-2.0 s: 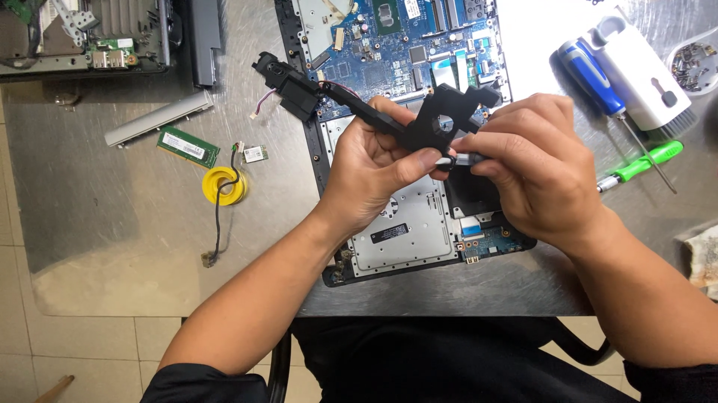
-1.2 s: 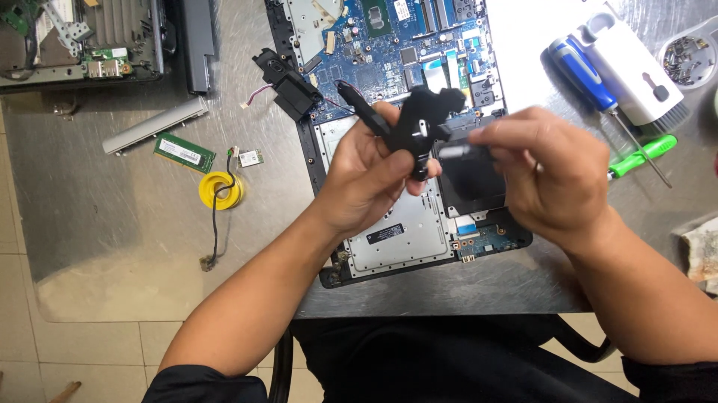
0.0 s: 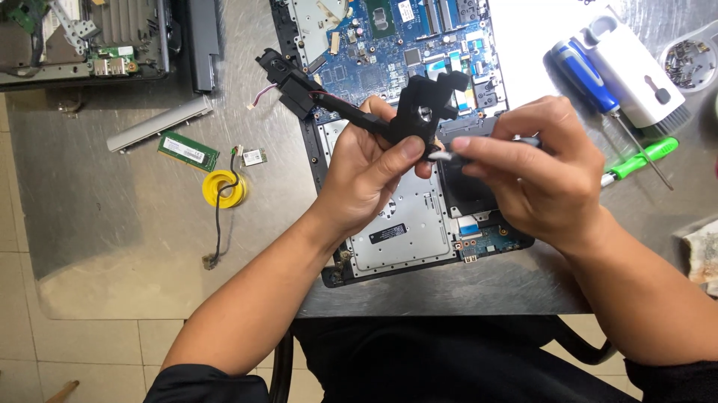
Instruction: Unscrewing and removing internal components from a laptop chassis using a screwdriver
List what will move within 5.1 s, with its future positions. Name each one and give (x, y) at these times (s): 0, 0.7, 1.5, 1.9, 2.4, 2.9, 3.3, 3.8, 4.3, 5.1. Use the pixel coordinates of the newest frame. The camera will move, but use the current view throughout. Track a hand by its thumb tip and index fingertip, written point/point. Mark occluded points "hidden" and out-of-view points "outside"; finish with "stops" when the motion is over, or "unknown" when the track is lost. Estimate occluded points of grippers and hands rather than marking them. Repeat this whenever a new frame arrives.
black wired laptop speaker assembly: (399, 123) (397, 133) (401, 138) (395, 141) (395, 145) (393, 144) (396, 142) (404, 124) (410, 129) (410, 135)
gray cleaning brush pen: (510, 144) (501, 128) (509, 120) (467, 134) (462, 152) (466, 154) (546, 138) (571, 193) (499, 194) (479, 201)
left hand: (419, 144)/(397, 134) (420, 146)/(400, 107) (421, 153)/(413, 108) (414, 157)/(432, 115) (414, 158)/(439, 132) (410, 152)/(435, 137) (424, 148)/(443, 121) (421, 138)/(428, 110) (429, 144)/(432, 111) (431, 146)/(425, 87)
right hand: (467, 160)/(461, 140) (480, 123)/(455, 132) (509, 112)/(493, 116) (474, 134)/(474, 128) (484, 131)/(458, 143) (496, 139)/(467, 144) (577, 142)/(548, 117) (591, 246)/(620, 227) (505, 234)/(515, 234) (488, 248)/(502, 238)

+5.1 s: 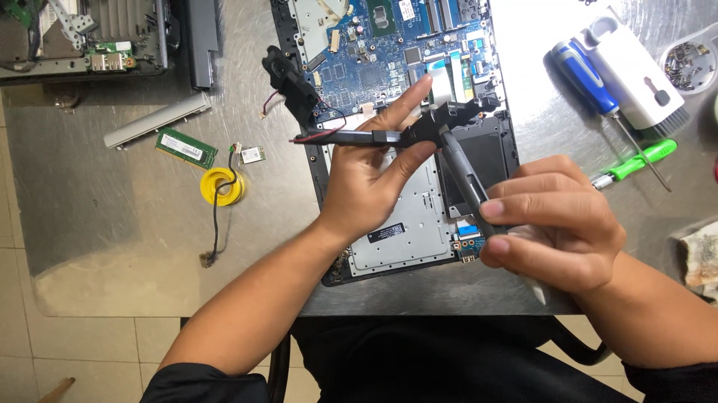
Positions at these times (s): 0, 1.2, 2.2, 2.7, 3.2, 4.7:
black wired laptop speaker assembly: (408, 135) (399, 143) (394, 140) (388, 137) (385, 133) (397, 128)
gray cleaning brush pen: (477, 201) (474, 197) (461, 196) (471, 220) (443, 197) (506, 198)
left hand: (430, 147)/(424, 87) (424, 150)/(404, 78) (416, 146)/(392, 77) (422, 143)/(394, 72) (425, 142)/(389, 70) (417, 137)/(416, 122)
right hand: (485, 249)/(499, 239) (497, 250)/(510, 235) (482, 244)/(489, 221) (495, 275)/(504, 257) (462, 240)/(464, 229) (536, 246)/(556, 239)

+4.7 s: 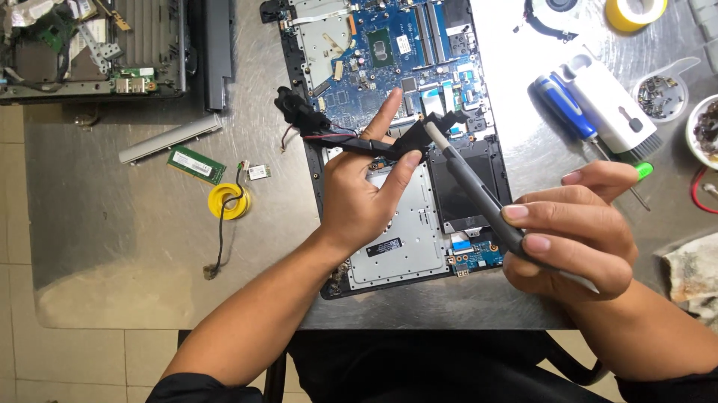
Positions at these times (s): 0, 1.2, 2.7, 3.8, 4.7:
gray cleaning brush pen: (494, 210) (511, 206) (505, 197) (487, 194) (489, 209)
right hand: (522, 253)/(539, 247) (533, 248)/(559, 240) (531, 217)/(536, 225) (503, 224)/(511, 210) (510, 244)/(518, 222)

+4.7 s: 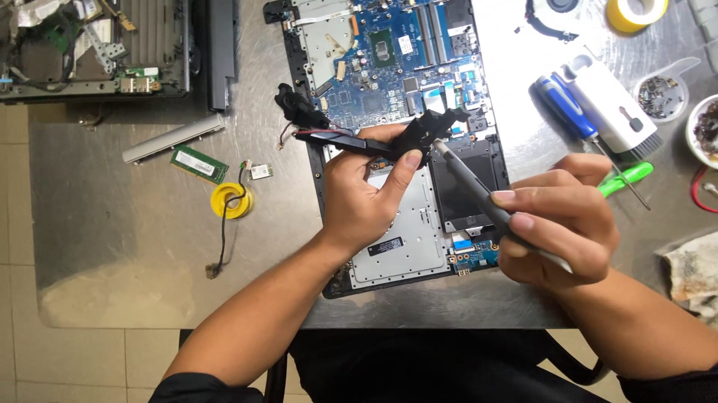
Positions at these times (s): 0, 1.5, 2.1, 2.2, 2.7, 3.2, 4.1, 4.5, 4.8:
black wired laptop speaker assembly: (397, 146) (384, 146) (384, 150) (387, 147) (386, 155) (385, 155) (394, 146) (379, 133) (350, 119)
gray cleaning brush pen: (490, 207) (449, 200) (459, 229) (463, 226) (453, 219) (454, 219) (496, 255) (491, 247) (484, 244)
left hand: (411, 155)/(405, 132) (413, 150)/(410, 117) (423, 160)/(394, 99) (421, 158)/(394, 97) (427, 166)/(407, 106) (430, 170)/(403, 107) (413, 156)/(407, 131) (401, 141)/(395, 108) (363, 125)/(340, 80)
right hand: (512, 242)/(520, 220) (478, 246)/(472, 231) (489, 280)/(483, 256) (499, 278)/(499, 261) (484, 263)/(484, 250) (487, 269)/(485, 257) (540, 301)/(551, 293) (515, 280)/(529, 270) (516, 286)/(518, 266)

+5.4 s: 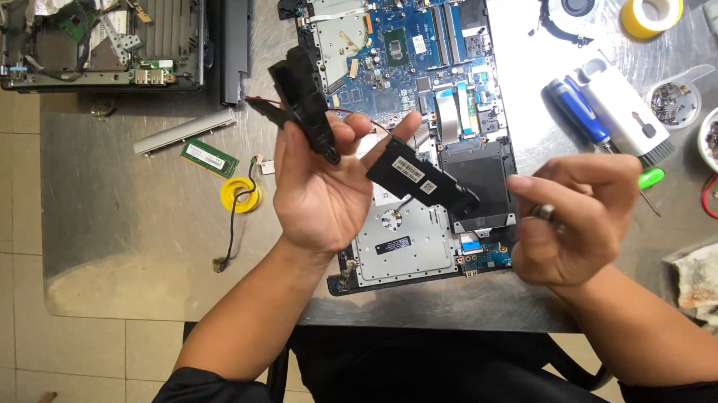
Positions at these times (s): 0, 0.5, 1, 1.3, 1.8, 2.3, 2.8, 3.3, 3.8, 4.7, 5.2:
black wired laptop speaker assembly: (314, 118) (350, 155) (465, 170) (444, 160) (438, 141) (437, 141) (435, 144) (435, 166) (433, 158) stops
gray cleaning brush pen: (543, 213) (544, 207) (572, 228) (538, 209) (586, 238) (570, 218) (552, 211) (569, 216) (549, 215) (545, 227) (544, 227)
left hand: (291, 129)/(334, 129) (324, 154)/(342, 116) (415, 151)/(442, 164) (408, 151)/(447, 141) (419, 143)/(419, 139) (418, 141)/(418, 140) (418, 149)/(422, 143) (439, 173)/(440, 152) (431, 165)/(431, 145) (435, 168)/(434, 151) (436, 169)/(432, 152)
right hand: (539, 217)/(522, 174) (482, 185)/(507, 166) (536, 180)/(543, 196) (501, 169)/(501, 176) (635, 279)/(580, 220) (645, 300)/(596, 217) (614, 277)/(565, 208) (601, 252)/(607, 210) (567, 255)/(568, 219) (569, 263)/(560, 223) (585, 276)/(573, 232)

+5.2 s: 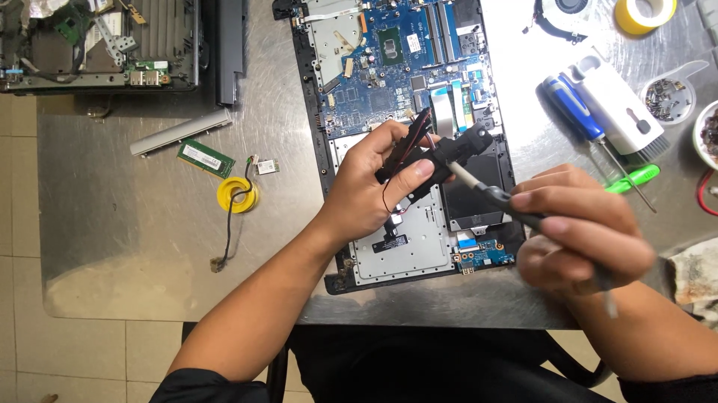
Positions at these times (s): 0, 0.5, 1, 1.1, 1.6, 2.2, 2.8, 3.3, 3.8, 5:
gray cleaning brush pen: (536, 222) (531, 213) (527, 211) (538, 202) (531, 210) (527, 201) (519, 204) (522, 202) stops
right hand: (576, 269)/(564, 226) (562, 260)/(547, 224) (562, 253)/(544, 221) (584, 241)/(567, 212) (576, 252)/(556, 219) (559, 237)/(542, 218) (550, 248)/(530, 221) (554, 242)/(537, 222) (558, 240)/(544, 220) (567, 237)/(546, 220)

